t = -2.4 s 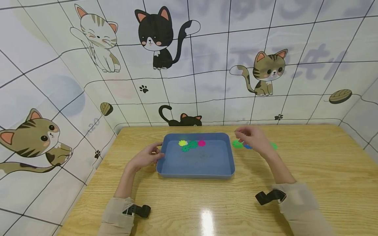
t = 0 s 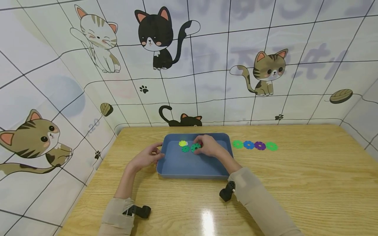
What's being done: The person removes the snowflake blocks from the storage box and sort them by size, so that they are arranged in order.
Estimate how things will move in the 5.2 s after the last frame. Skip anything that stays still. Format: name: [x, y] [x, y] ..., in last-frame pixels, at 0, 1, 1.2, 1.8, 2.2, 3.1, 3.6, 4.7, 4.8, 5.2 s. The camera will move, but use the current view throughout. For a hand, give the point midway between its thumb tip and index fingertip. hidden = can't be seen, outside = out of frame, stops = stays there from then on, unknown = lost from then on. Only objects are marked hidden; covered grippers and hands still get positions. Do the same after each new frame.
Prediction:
dark green snowflake block: [196, 147] [210, 140] [217, 139] [247, 136] [266, 140] [285, 144] [283, 146] hidden hidden [283, 147]
right hand: [196, 148] [212, 138] [219, 136] [249, 133] [268, 137] [289, 141] [287, 143] [266, 134] [262, 133] [246, 132]

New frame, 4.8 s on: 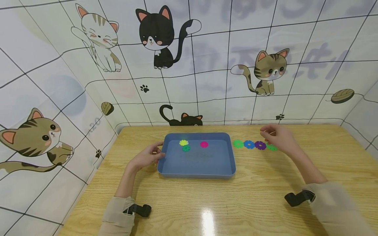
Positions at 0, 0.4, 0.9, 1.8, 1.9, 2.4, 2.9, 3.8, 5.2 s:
pink snowflake block: [204, 144] [204, 144] [204, 144] [204, 144] [204, 144] [205, 146] [206, 145] [227, 137] [291, 141]
right hand: [263, 133] [247, 131] [226, 136] [208, 143] [207, 143] [207, 146] [208, 143] [230, 137] [295, 139]

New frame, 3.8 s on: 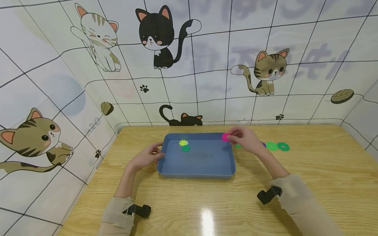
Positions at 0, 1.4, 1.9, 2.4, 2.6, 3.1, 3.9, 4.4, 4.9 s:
pink snowflake block: [227, 137] [291, 141] [296, 146] stops
right hand: [230, 137] [295, 139] [301, 143] [299, 144] [300, 145] [300, 141] [273, 133] [247, 133] [224, 138]

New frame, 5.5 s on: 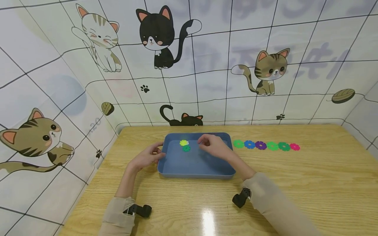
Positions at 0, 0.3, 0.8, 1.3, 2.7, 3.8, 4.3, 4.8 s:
dark green snowflake block: [186, 148] [186, 148] [186, 148] [188, 149] [230, 137] [283, 140] [300, 141] [305, 146]
right hand: [201, 145] [194, 146] [188, 147] [190, 148] [233, 135] [288, 138] [305, 139] [312, 144]

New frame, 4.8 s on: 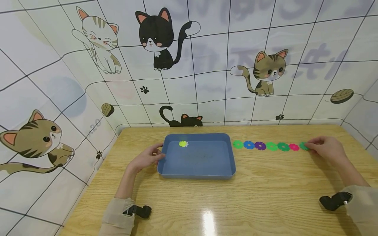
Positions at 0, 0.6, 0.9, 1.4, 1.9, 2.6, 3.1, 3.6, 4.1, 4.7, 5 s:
right hand: [311, 144] [312, 145] [312, 144] [305, 138] [280, 134] [242, 134] [213, 140] [192, 146] [185, 145] [188, 148] [188, 148]

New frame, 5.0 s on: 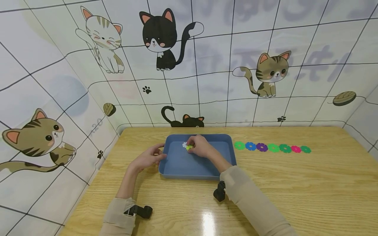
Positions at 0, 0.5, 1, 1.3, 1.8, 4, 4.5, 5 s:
yellow snowflake block: [190, 147] [190, 148] [198, 144] [206, 141] [229, 135] [317, 148] stops
right hand: [190, 149] [191, 148] [200, 142] [209, 140] [234, 134] [328, 148] unknown

